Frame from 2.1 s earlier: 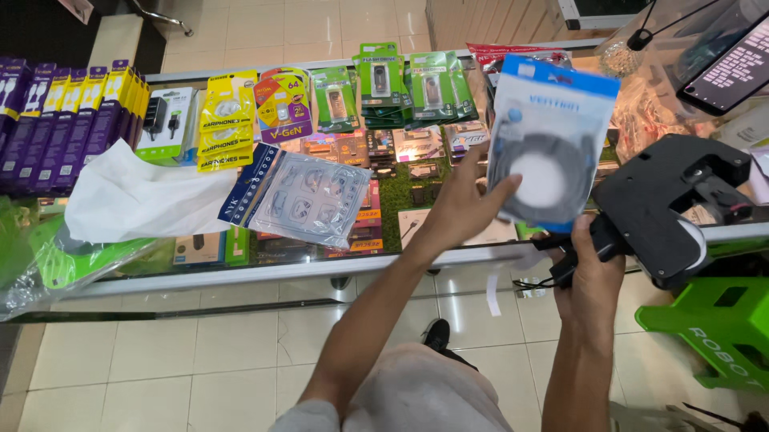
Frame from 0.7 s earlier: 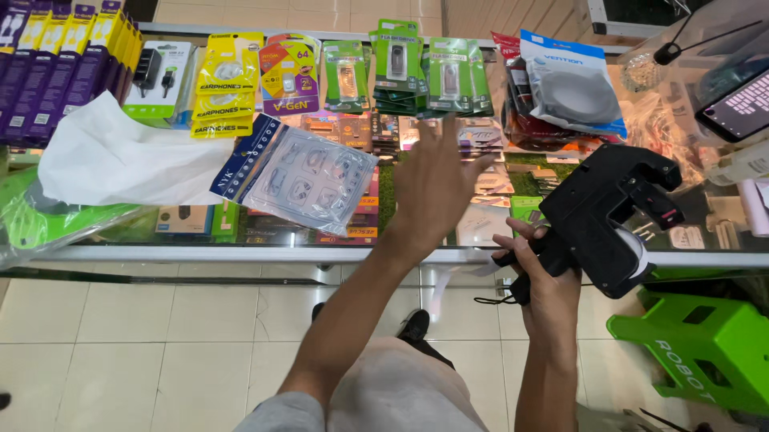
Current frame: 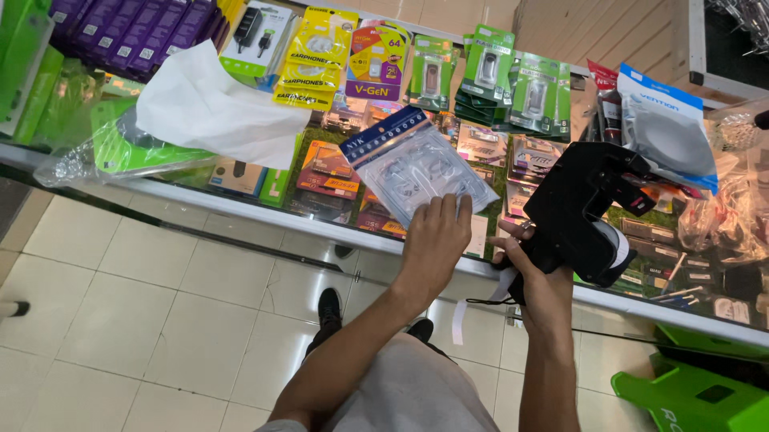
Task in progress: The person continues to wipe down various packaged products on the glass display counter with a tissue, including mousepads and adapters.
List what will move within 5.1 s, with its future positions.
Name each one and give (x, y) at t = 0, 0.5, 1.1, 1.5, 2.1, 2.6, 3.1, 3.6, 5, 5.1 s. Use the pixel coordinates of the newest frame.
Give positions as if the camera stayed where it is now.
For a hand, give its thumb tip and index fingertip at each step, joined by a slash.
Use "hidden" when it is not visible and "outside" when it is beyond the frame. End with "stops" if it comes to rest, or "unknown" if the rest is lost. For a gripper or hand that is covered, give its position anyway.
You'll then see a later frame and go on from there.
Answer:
black price label gun: (573, 206) (587, 201) (625, 198) (643, 201) (670, 219) (651, 211) (602, 202) (503, 214) (469, 229) (469, 231)
navy and clear NYK computer cable pack: (418, 168) (463, 154) (497, 195) (493, 194) (505, 186) (496, 188) (446, 170) (463, 164) stops
left hand: (467, 233)/(463, 203) (405, 194)/(409, 163) (452, 233)/(452, 201) (438, 235)/(438, 223) (432, 225)/(434, 201) (426, 232)/(428, 204) (444, 230)/(471, 213) (487, 206)/(473, 135) (462, 213)/(463, 146) (460, 214)/(463, 145)
right hand: (510, 245)/(525, 247) (516, 235)/(524, 238) (531, 229)/(556, 231) (541, 222)/(569, 228) (570, 226)/(584, 232) (562, 230)/(574, 235) (537, 240)/(541, 250) (457, 283)/(456, 296) (509, 219)/(512, 206) (510, 221)/(512, 208)

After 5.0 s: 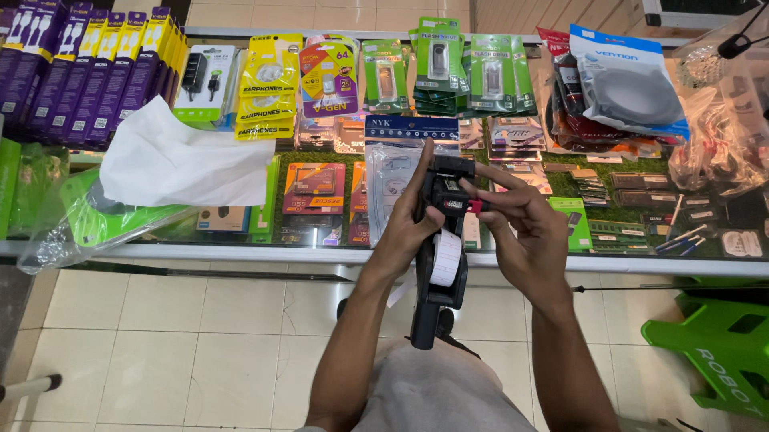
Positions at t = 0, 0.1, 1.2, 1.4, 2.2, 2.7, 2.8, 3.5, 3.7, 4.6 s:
black price label gun: (445, 230) (445, 232) (444, 241) (443, 241) (467, 215) (462, 224) (462, 224) (515, 193) (505, 198) (541, 224)
small white price sticker: hidden hidden hidden hidden hidden hidden hidden hidden (463, 137) (469, 167)
left hand: (432, 218)/(424, 147) (430, 219)/(424, 146) (433, 231)/(418, 152) (431, 235)/(414, 151) (457, 218)/(373, 160) (383, 195)/(427, 151) (377, 194)/(427, 149) (447, 187)/(442, 149) (458, 173)/(455, 145) (462, 176)/(462, 167)
right hand: (481, 213)/(481, 199) (482, 215)/(482, 201) (483, 225)/(483, 211) (478, 228)/(482, 212) (419, 265)/(469, 250) (451, 269)/(461, 267) (452, 264)/(462, 265) (485, 265)/(475, 269) (491, 279)/(476, 278) (510, 287)/(494, 284)

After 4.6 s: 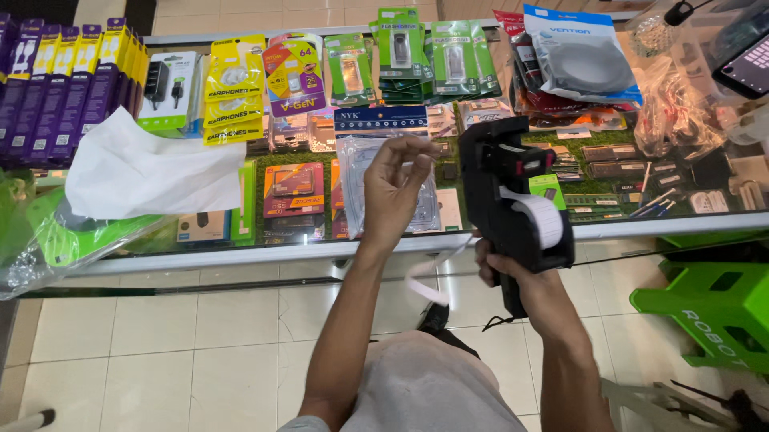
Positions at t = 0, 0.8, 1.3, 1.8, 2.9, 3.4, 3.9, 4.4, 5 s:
black price label gun: (511, 198) (591, 180) (572, 177) stops
navy and clear NYK computer cable pack: (379, 166) (379, 166) (379, 166) (379, 166) (379, 166) (381, 168) (466, 110) (621, 50) (616, 46)
small white price sticker: (435, 149) (452, 204) (451, 216) hidden hidden hidden hidden hidden hidden
left hand: (429, 158)/(429, 150) (461, 200)/(471, 185) (460, 216)/(451, 177) (405, 197)/(381, 170) (388, 205)/(388, 167) (386, 199)/(342, 162) (430, 146)/(399, 113) (555, 155)/(535, 109) (548, 162)/(531, 117)
right hand: (486, 262)/(471, 261) (568, 225)/(612, 223) (477, 221)/(469, 211) (427, 184)/(431, 177) (394, 185)/(391, 165) (408, 212)/(431, 167) (499, 184)/(514, 153) (592, 112)/(579, 78) (587, 120)/(591, 73)

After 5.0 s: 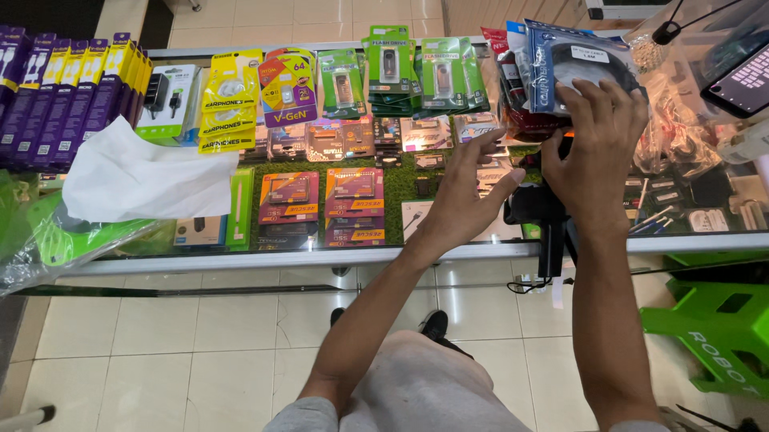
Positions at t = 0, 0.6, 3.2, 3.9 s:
navy and clear NYK computer cable pack: (579, 70) (628, 66) stops
stack of cartoon rabbit mousepads: hidden hidden outside (352, 170)
left hand: (519, 180)/(505, 135) (244, 188)/(252, 154) outside (240, 179)/(233, 165)
right hand: (562, 139)/(562, 94) (303, 219)/(306, 178) outside (403, 188)/(439, 154)

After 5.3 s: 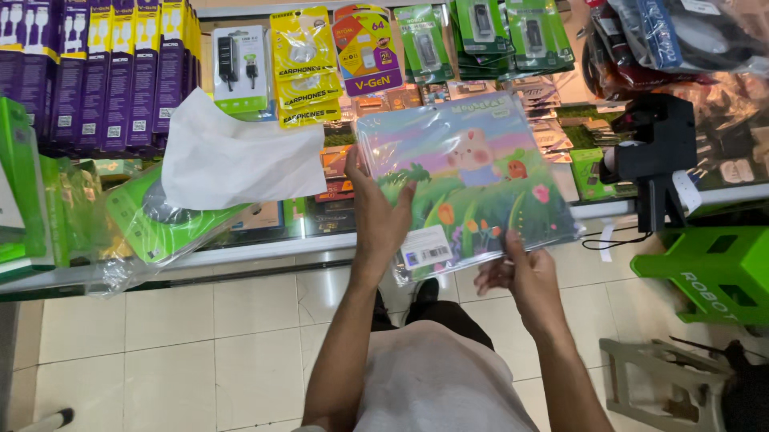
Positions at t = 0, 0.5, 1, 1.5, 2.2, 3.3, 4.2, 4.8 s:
black price label gun: (656, 150) (656, 150) (683, 145) (689, 183) (535, 219) (536, 225) (545, 234) (551, 237)
stack of cartoon rabbit mousepads: (463, 182) (467, 165) (456, 169) stops
left hand: (413, 189)/(354, 150) (452, 170)/(409, 129) (627, 206)/(613, 166) (673, 199)/(642, 133) (522, 207)/(477, 143) (538, 216)/(489, 144) (556, 232)/(503, 152) (561, 237)/(507, 156)
right hand: (512, 240)/(490, 266) (569, 215)/(576, 216) (616, 190)/(657, 147) (680, 237)/(681, 178) (649, 276)/(545, 179) (544, 197)/(542, 183) (555, 211)/(558, 197) (565, 208)/(565, 192)

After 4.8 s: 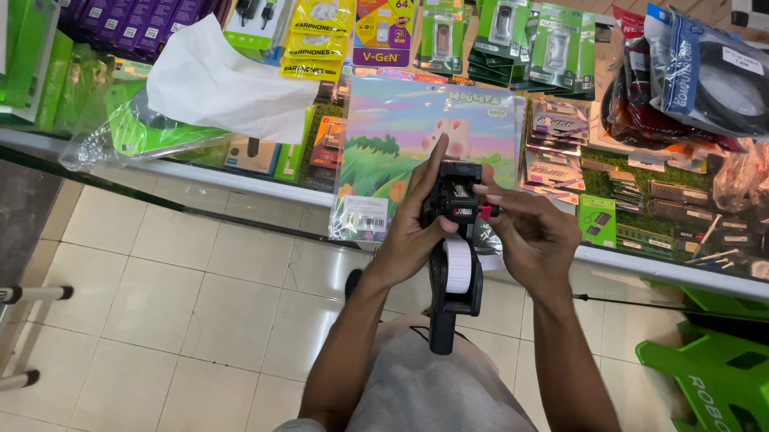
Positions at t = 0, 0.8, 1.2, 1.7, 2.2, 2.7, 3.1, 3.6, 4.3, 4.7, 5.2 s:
black price label gun: (454, 238) (457, 243) (454, 247) (451, 249) (454, 247) (455, 245) (458, 247) (458, 250) (460, 239) (499, 228) (531, 231)
left hand: (457, 236)/(442, 146) (458, 251)/(445, 152) (452, 254)/(446, 154) (450, 257)/(441, 154) (455, 257)/(446, 154) (455, 253)/(447, 153) (462, 257)/(453, 159) (461, 262)/(453, 159) (450, 238)/(434, 145) (513, 232)/(471, 156) (459, 184)/(456, 140)
right hand: (487, 217)/(491, 200) (488, 233)/(491, 216) (487, 237)/(491, 222) (490, 240)/(487, 221) (492, 243)/(490, 221) (497, 233)/(489, 216) (504, 229)/(491, 220) (504, 238)/(493, 224) (522, 251)/(496, 198) (455, 263)/(462, 260) (481, 274)/(504, 318)

